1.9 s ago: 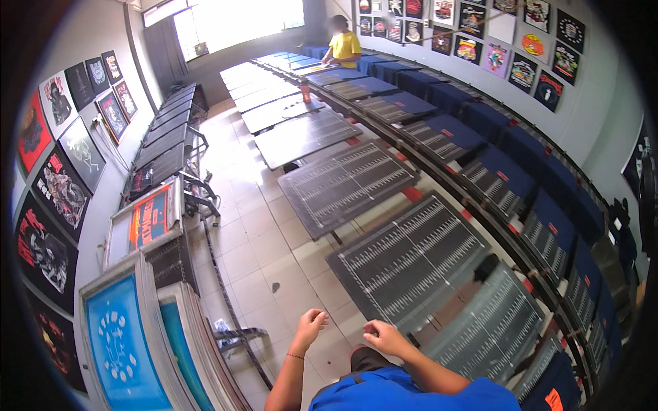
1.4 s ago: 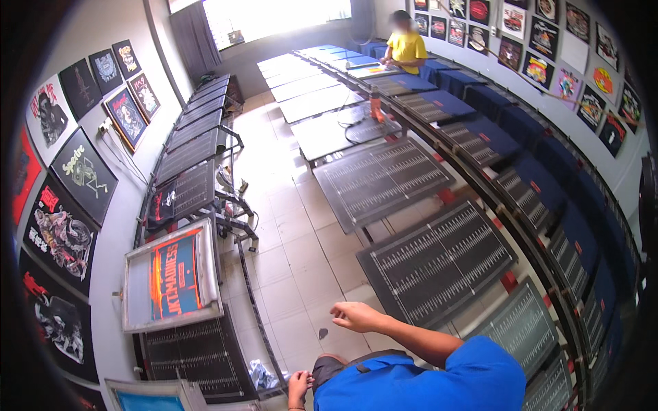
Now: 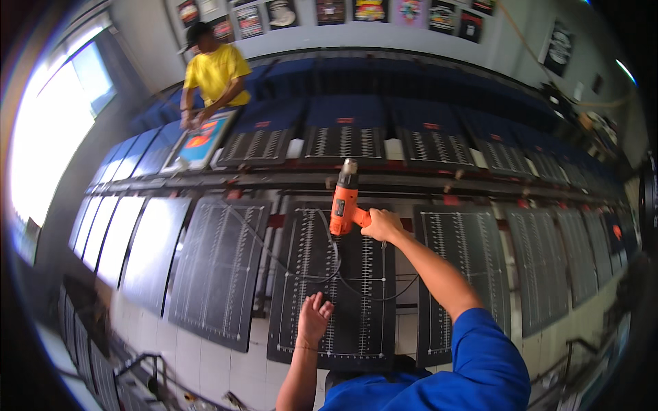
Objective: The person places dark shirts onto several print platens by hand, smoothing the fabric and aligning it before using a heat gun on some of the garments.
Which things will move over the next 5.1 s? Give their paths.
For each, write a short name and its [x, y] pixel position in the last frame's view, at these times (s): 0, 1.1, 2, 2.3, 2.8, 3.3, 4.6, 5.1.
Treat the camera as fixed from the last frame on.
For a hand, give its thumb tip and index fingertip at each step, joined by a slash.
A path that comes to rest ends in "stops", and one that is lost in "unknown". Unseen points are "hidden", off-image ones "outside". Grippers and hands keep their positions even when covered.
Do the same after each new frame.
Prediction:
orange heat gun: [345, 203] hidden hidden hidden hidden hidden [630, 232] [630, 232]
left hand: [308, 300]/[316, 297] [604, 345]/[598, 353] [629, 293]/[624, 299] [627, 289]/[624, 295] unknown

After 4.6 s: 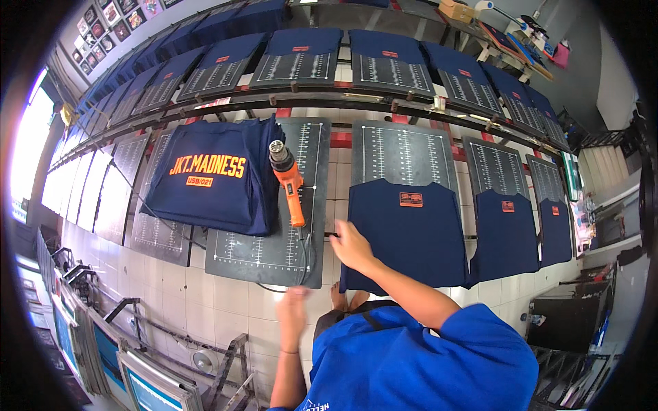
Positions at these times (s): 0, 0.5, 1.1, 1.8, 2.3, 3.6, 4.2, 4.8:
navy printed sleeveless shirt: [406, 235] [408, 237] [481, 251] [486, 249] [470, 209] [428, 228] stops
navy printed sleeveless shirt: [505, 236] [505, 236] [505, 236] [505, 236] [505, 236] [554, 244] [548, 263] [560, 262]
left hand: [297, 289]/[301, 287] [361, 286]/[354, 293] [451, 291]/[451, 296] [447, 206]/[441, 183] [385, 190]/[370, 159] [532, 256]/[530, 256] [517, 219]/[542, 209] [487, 240]/[491, 220]
right hand: [332, 239]/[337, 225] [354, 299]/[362, 297] [568, 262]/[562, 242] [565, 225]/[558, 215] [561, 219]/[550, 212] [618, 254]/[614, 236] [619, 282]/[620, 265] [622, 261]/[620, 249]

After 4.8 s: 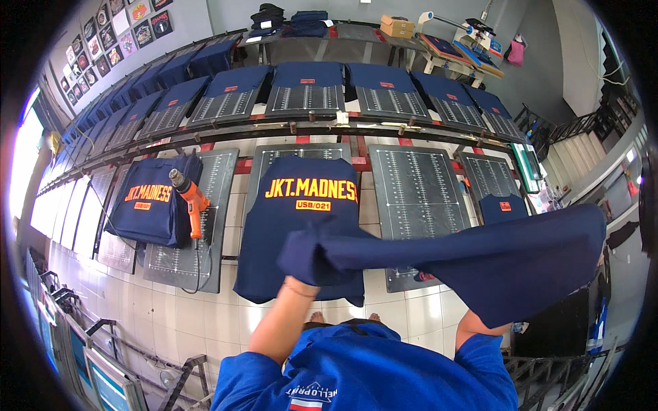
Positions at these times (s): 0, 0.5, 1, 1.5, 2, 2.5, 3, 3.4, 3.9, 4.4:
navy printed sleeveless shirt: [483, 257] [341, 164] [295, 218] [302, 236] [297, 231] [318, 243] [388, 224] [427, 225] [367, 249] [369, 231]
left hand: [309, 233]/[328, 214] [242, 103]/[253, 103] [186, 261]/[190, 255] [229, 305]/[234, 299] [239, 290]/[245, 286] [199, 288]/[199, 271] [249, 112]/[252, 112] [252, 219]/[241, 214] [290, 322]/[287, 324] [297, 263]/[287, 264]
right hand: [576, 233]/[566, 216] [448, 98]/[438, 99] [429, 213]/[423, 215] [389, 266]/[386, 267] [367, 274]/[355, 278] [427, 270]/[418, 264] [475, 137]/[468, 137] [493, 205]/[489, 200] [435, 305]/[434, 306] [434, 258]/[439, 256]

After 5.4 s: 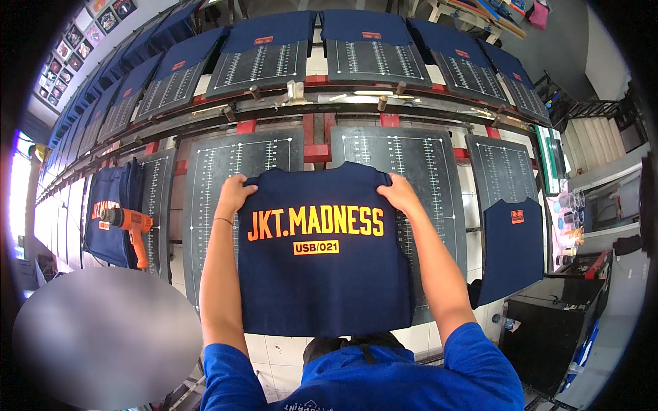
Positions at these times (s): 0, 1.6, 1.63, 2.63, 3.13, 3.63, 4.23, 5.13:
navy printed sleeveless shirt: [322, 252] [326, 252] [324, 251] [322, 257] [322, 256] [323, 265] [332, 265] [362, 270]
navy printed sleeveless shirt: [512, 247] [512, 247] [512, 247] [512, 247] [512, 247] [512, 247] [512, 247] [578, 283]
left hand: [250, 188]/[242, 180] [259, 186]/[252, 181] [260, 186]/[253, 182] [246, 272]/[237, 272] [217, 276]/[207, 275] [252, 315]/[242, 312] [269, 327]/[266, 326] [548, 296]/[551, 300]
right hand: [380, 187]/[388, 180] [390, 181]/[394, 180] [391, 181]/[395, 180] [401, 267]/[410, 265] [407, 272]/[415, 269] [410, 309]/[419, 306] [464, 307]/[477, 311] unknown

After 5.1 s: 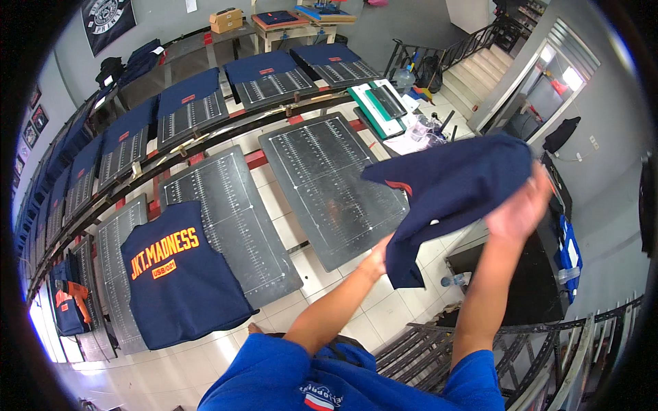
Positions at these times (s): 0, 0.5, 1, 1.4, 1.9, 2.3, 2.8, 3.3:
navy printed sleeveless shirt: [452, 190] [233, 328] [126, 217] [170, 276] [200, 281] stops
left hand: [396, 226]/[411, 228] [96, 336]/[89, 314] [39, 245]/[39, 242] [113, 353]/[108, 351] [174, 375]/[172, 370] [169, 368]/[166, 364] [146, 317]/[144, 316] [130, 245]/[130, 243]
right hand: [531, 174]/[506, 147] [362, 267]/[347, 226] [154, 138]/[152, 139] [217, 265]/[216, 258] [260, 304]/[259, 304] [266, 306]/[272, 305] [240, 290]/[251, 279] [193, 206]/[201, 196]

